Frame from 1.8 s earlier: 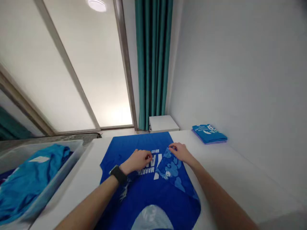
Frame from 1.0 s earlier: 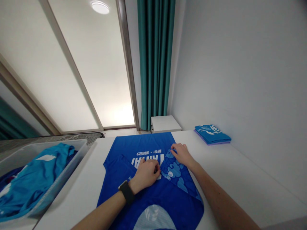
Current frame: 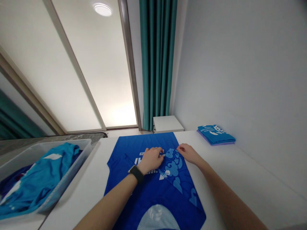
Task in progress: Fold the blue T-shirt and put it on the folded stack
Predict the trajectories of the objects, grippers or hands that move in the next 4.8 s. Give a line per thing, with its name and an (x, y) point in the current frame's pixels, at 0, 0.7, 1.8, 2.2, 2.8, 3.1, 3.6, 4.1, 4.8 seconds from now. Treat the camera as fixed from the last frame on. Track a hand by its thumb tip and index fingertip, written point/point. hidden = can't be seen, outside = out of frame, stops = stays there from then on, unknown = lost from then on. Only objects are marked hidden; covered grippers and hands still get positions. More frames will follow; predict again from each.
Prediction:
left hand: (162, 155)/(163, 153) (172, 149)/(171, 151) (165, 148)/(166, 147) (165, 152)/(166, 147) (164, 150)/(166, 147) (164, 151)/(166, 147) (164, 146)/(166, 144) (166, 144)/(170, 144) (167, 148)/(171, 148)
right hand: (177, 149)/(177, 152) (176, 148)/(175, 151) (182, 148)/(176, 150) (183, 152)/(175, 150) (185, 148)/(179, 147) (186, 148)/(181, 149) (185, 151)/(181, 151) (178, 153)/(176, 152) (196, 155)/(193, 159)

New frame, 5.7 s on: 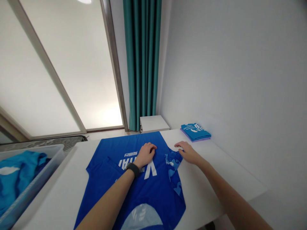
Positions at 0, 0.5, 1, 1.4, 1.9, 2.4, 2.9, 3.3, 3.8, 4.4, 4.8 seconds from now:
left hand: (153, 149)/(157, 150) (153, 150)/(157, 150) (154, 150)/(157, 150) (168, 153)/(172, 152) (169, 155)/(172, 152) (169, 155)/(173, 152) (169, 155)/(172, 151) (169, 155)/(173, 151) (168, 153)/(171, 148) (173, 147)/(174, 150) (175, 153)/(176, 154)
right hand: (179, 150)/(174, 148) (183, 162)/(178, 161) (198, 157)/(195, 160) (179, 149)/(177, 145) (180, 152)/(178, 146) (185, 156)/(183, 155) (188, 153)/(185, 148) (184, 151)/(180, 146) (184, 150)/(179, 143) (183, 157)/(182, 152) (189, 160)/(187, 161)

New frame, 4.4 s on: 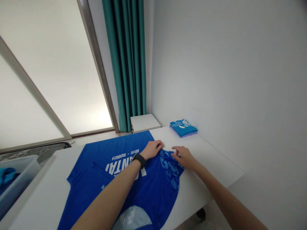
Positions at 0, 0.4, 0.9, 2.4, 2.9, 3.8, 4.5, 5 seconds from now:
left hand: (162, 145)/(163, 147) (164, 151)/(165, 151) (163, 148)/(164, 150) (168, 146)/(168, 150) (166, 143)/(167, 147) (152, 142)/(152, 148) (147, 150)/(149, 152) (138, 148)/(141, 148)
right hand: (172, 154)/(171, 149) (177, 156)/(176, 157) (173, 150)/(173, 152) (173, 154)/(173, 152) (184, 156)/(186, 162) (146, 169)/(136, 160) (158, 148)/(155, 149) (158, 147)/(156, 148)

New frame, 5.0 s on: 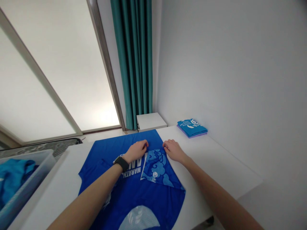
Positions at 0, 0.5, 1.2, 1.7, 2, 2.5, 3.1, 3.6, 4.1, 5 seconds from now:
royal blue printed T-shirt: (132, 180) (133, 180) (133, 180) (133, 180) (133, 180) (133, 180) (133, 180) (133, 180) (133, 178) (133, 172)
left hand: (145, 147)/(148, 147) (148, 152)/(152, 150) (150, 153)/(153, 154) (148, 150)/(150, 151) (152, 149)/(151, 150) (153, 149)/(153, 151) (154, 151)/(153, 151) (153, 151)/(153, 152) (153, 140)/(156, 136) (150, 133)/(153, 132)
right hand: (165, 147)/(163, 147) (161, 170)/(158, 159) (163, 184)/(159, 166) (166, 191)/(159, 172) (169, 156)/(162, 154) (166, 149)/(162, 149) (171, 147)/(168, 148) (170, 151)/(168, 150) (172, 150)/(167, 150) (157, 135)/(158, 135)

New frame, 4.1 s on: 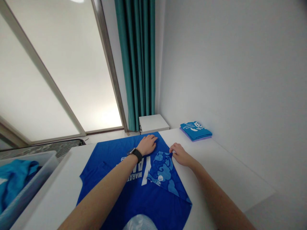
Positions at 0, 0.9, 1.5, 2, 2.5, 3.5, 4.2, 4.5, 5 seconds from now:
royal blue printed T-shirt: (134, 182) (134, 175) stops
left hand: (155, 143)/(158, 139) (152, 135)/(155, 135) (152, 133)/(155, 134) (155, 138)/(158, 136) (156, 139)/(158, 136) (156, 139)/(157, 136) stops
right hand: (175, 154)/(170, 154) (160, 138)/(161, 137) (155, 134)/(155, 131) (157, 133)/(157, 129) (157, 132)/(157, 128) (159, 128)/(157, 128) (158, 136)/(157, 136) (156, 132)/(154, 130) (157, 133)/(154, 131)

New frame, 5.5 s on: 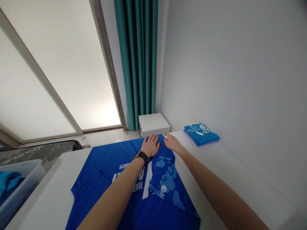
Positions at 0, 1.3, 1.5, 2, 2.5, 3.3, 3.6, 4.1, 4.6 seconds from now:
left hand: (160, 143)/(160, 137) (167, 145)/(167, 144) (168, 153)/(167, 155) (168, 155)/(168, 157) (165, 154)/(166, 153) (165, 153)/(166, 153) (164, 155)/(167, 153) (164, 154)/(166, 153) (162, 153)/(163, 153)
right hand: (165, 138)/(164, 134) (178, 156)/(173, 157) (177, 160)/(173, 158) (173, 155)/(173, 157) stops

